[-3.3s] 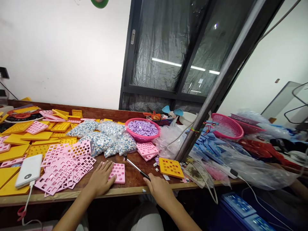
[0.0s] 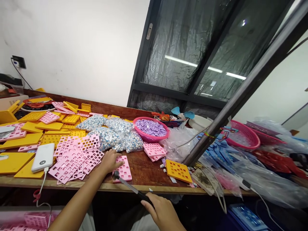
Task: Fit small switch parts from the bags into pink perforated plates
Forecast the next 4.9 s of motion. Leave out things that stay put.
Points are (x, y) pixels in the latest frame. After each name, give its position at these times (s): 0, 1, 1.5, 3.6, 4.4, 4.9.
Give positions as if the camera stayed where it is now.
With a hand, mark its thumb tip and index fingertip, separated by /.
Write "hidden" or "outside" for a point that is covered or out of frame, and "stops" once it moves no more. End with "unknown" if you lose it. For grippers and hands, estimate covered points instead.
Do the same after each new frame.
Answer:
hammer with black grip: (135, 191) (132, 177) (163, 178) (169, 184) stops
pink perforated plate with base: (122, 169) (121, 168) (121, 170) (156, 149) stops
pink base tray: hidden hidden hidden hidden outside (151, 195)
right hand: (143, 198)/(145, 203) (138, 183)/(140, 189) (170, 188)/(169, 189) outside outside (147, 216)/(145, 197)

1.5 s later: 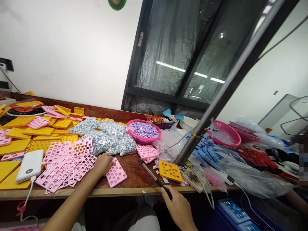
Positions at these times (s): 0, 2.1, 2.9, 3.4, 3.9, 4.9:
hammer with black grip: (155, 178) (161, 184) stops
pink perforated plate with base: (115, 173) (149, 150) stops
pink base tray: hidden hidden outside (144, 196) (116, 171) (114, 170)
right hand: (162, 188)/(161, 189) outside outside (139, 217)/(138, 198) (107, 193)/(111, 179) (126, 163)/(124, 163)

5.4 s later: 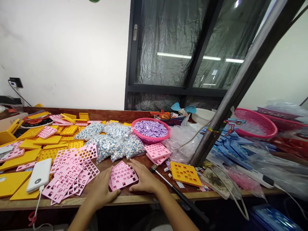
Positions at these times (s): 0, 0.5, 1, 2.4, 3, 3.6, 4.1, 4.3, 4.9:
hammer with black grip: (177, 192) (177, 192) (177, 192) (177, 192) (169, 185) (161, 186) (153, 185) (153, 194) (159, 209)
left hand: (117, 190)/(114, 167) (114, 191)/(116, 163) (112, 189)/(116, 165) (116, 184)/(116, 167) (114, 182)/(115, 167) (119, 186)/(118, 170) (116, 183)/(117, 170) stops
right hand: (131, 192)/(127, 165) (131, 190)/(125, 167) (130, 188)/(125, 166) (119, 190)/(118, 167) (165, 190)/(167, 181) (172, 199)/(168, 200) (161, 198)/(158, 197) (163, 206)/(158, 200) outside/(166, 222)

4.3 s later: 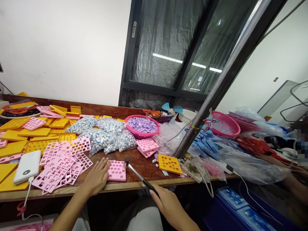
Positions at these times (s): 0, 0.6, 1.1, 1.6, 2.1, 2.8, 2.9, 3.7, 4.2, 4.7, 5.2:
hammer with black grip: (143, 180) (147, 193) (135, 191) (131, 191) (133, 184) (137, 185) (136, 187) (130, 185) (143, 180) (160, 177) (160, 175)
pink perforated plate: (116, 171) (115, 171) (114, 169) (110, 168) (111, 169) (112, 168) (112, 169) (115, 169) (112, 168) (118, 169) (125, 162)
left hand: (107, 172)/(110, 161) (108, 172)/(110, 162) (106, 169)/(109, 163) (104, 166)/(104, 163) (105, 165)/(103, 161) (110, 164)/(107, 160) (110, 164)/(110, 157) (106, 161)/(106, 160) (104, 159)/(105, 159) (119, 173)/(121, 169) (123, 169)/(124, 155)
right hand: (152, 189)/(147, 185) (157, 207)/(153, 201) (144, 203)/(141, 199) (140, 204)/(137, 201) (139, 197)/(136, 193) (142, 197)/(139, 192) (140, 198)/(137, 194) (136, 194)/(134, 190) (148, 192)/(146, 187) (169, 186)/(168, 181) (171, 182)/(170, 180)

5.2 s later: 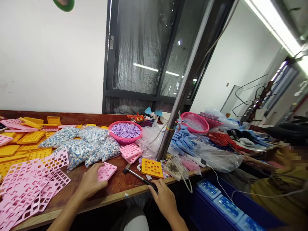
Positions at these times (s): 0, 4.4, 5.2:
hammer with black grip: (143, 180) (151, 178) (151, 178)
pink perforated plate: (105, 172) (130, 150) (130, 150)
pink perforated plate: hidden (109, 161) (107, 173)
left hand: (104, 180)/(105, 165) (99, 169)/(96, 168) (104, 182)/(104, 161)
right hand: (151, 185)/(151, 184) (112, 165)/(113, 160) (109, 183)/(109, 161)

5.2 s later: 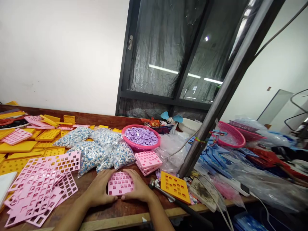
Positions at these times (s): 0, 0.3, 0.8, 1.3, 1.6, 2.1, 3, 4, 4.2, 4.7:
hammer with black grip: (174, 201) (174, 201) (174, 201) (174, 201) (174, 201) (174, 201) (159, 201) (153, 210) (157, 212) (155, 222)
pink perforated plate: (121, 184) (122, 181) (122, 182) (120, 183) (119, 182) (118, 182) (117, 193) stops
left hand: (116, 194)/(117, 169) (118, 194)/(118, 168) (117, 198)/(117, 171) (115, 201)/(116, 171) (115, 196)/(115, 171) (112, 195)/(115, 171) (111, 200)/(109, 180) (112, 200)/(109, 181) (112, 200)/(109, 181) (110, 196)/(109, 180)
right hand: (123, 198)/(123, 168) (124, 196)/(124, 170) (125, 196)/(123, 171) (122, 199)/(121, 172) (116, 197)/(118, 172) (114, 198)/(117, 173) (172, 219)/(164, 215) (165, 228)/outside outside outside

